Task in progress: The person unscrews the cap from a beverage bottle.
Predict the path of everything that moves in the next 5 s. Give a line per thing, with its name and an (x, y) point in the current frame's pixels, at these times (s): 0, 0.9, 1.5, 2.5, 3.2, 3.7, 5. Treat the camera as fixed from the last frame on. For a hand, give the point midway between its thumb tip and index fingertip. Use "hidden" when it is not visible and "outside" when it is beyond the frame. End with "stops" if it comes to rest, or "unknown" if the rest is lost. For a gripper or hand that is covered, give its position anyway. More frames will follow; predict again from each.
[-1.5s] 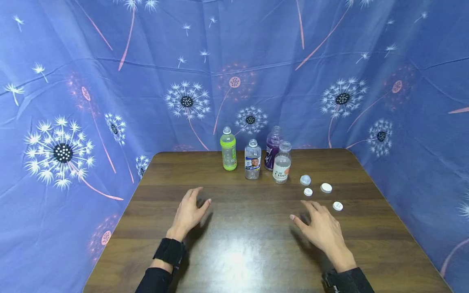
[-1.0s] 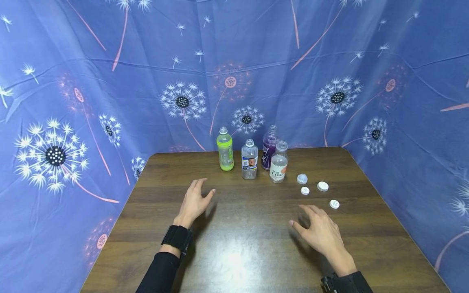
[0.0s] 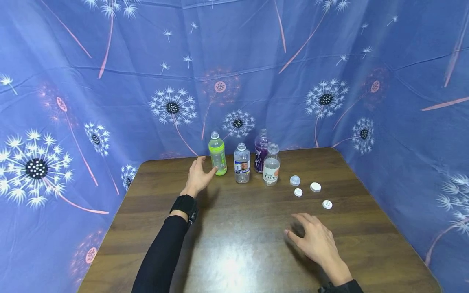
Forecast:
plastic bottle with green label: (218, 155) (218, 155) (218, 155) (212, 162) (224, 180) (228, 196) (236, 223)
left hand: (211, 163) (215, 147) (218, 142) (213, 149) (228, 167) (232, 184) (241, 213)
right hand: (292, 226) (292, 231) (294, 231) (294, 224) (290, 216) (287, 213) (293, 203)

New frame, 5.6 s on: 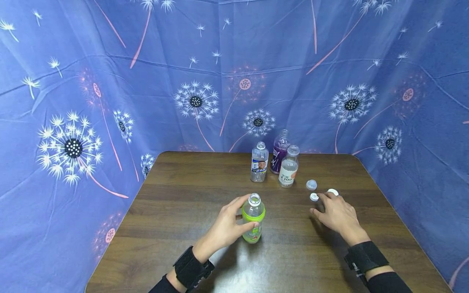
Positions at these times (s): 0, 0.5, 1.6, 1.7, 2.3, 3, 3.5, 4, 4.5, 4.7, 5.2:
white bottle cap with print: hidden hidden (341, 209) (341, 210) (337, 202) (318, 190) (300, 189) (279, 190) (259, 194) (255, 198) (254, 201)
right hand: (318, 204) (329, 206) (346, 213) (345, 213) (339, 203) (319, 190) (301, 189) (280, 190) (260, 195) (255, 198) (253, 202)

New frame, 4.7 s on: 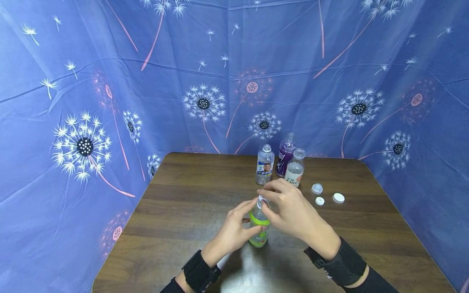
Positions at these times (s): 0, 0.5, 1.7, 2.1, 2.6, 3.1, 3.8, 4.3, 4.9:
right hand: (262, 199) (259, 203) (260, 206) (262, 208) (260, 207) (262, 204) (262, 211) (261, 209) (262, 206)

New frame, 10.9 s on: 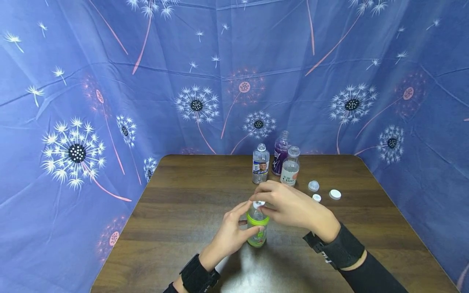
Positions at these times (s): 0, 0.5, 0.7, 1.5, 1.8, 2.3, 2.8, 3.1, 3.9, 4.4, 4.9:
plastic bottle with green label: (257, 224) (257, 224) (255, 221) (240, 195) (234, 184) (220, 175) (212, 169) (208, 161) (201, 158) stops
white bottle cap with print: (259, 203) (258, 200) (256, 197) (237, 171) (229, 162) (215, 154) (208, 147) (204, 140) (196, 138) stops
left hand: (262, 215) (261, 212) (259, 209) (240, 182) (232, 173) (217, 163) (209, 156) (206, 149) (197, 144) stops
right hand: (256, 208) (260, 201) (266, 201) (295, 205) (300, 208) (305, 212) (310, 217) (311, 219) (315, 224) stops

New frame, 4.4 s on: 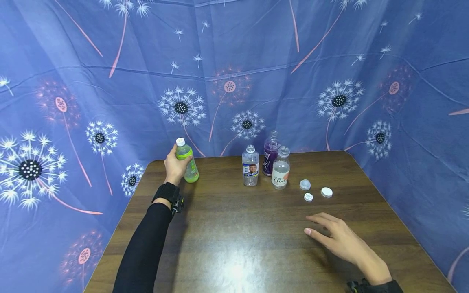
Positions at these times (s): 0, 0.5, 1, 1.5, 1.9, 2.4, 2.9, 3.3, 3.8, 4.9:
clear bottle with blue and white label: (251, 166) (251, 166) (251, 166) (251, 166) (251, 166) (251, 166) (251, 166) (251, 167) (253, 167) (242, 189)
left hand: (182, 149) (181, 150) (178, 149) (186, 155) (209, 158) (236, 155) (249, 156) (252, 157) (254, 159) (244, 179)
right hand: (309, 227) (309, 228) (310, 226) (310, 227) (310, 228) (312, 230) (310, 227) (308, 222) (307, 217) (304, 207)

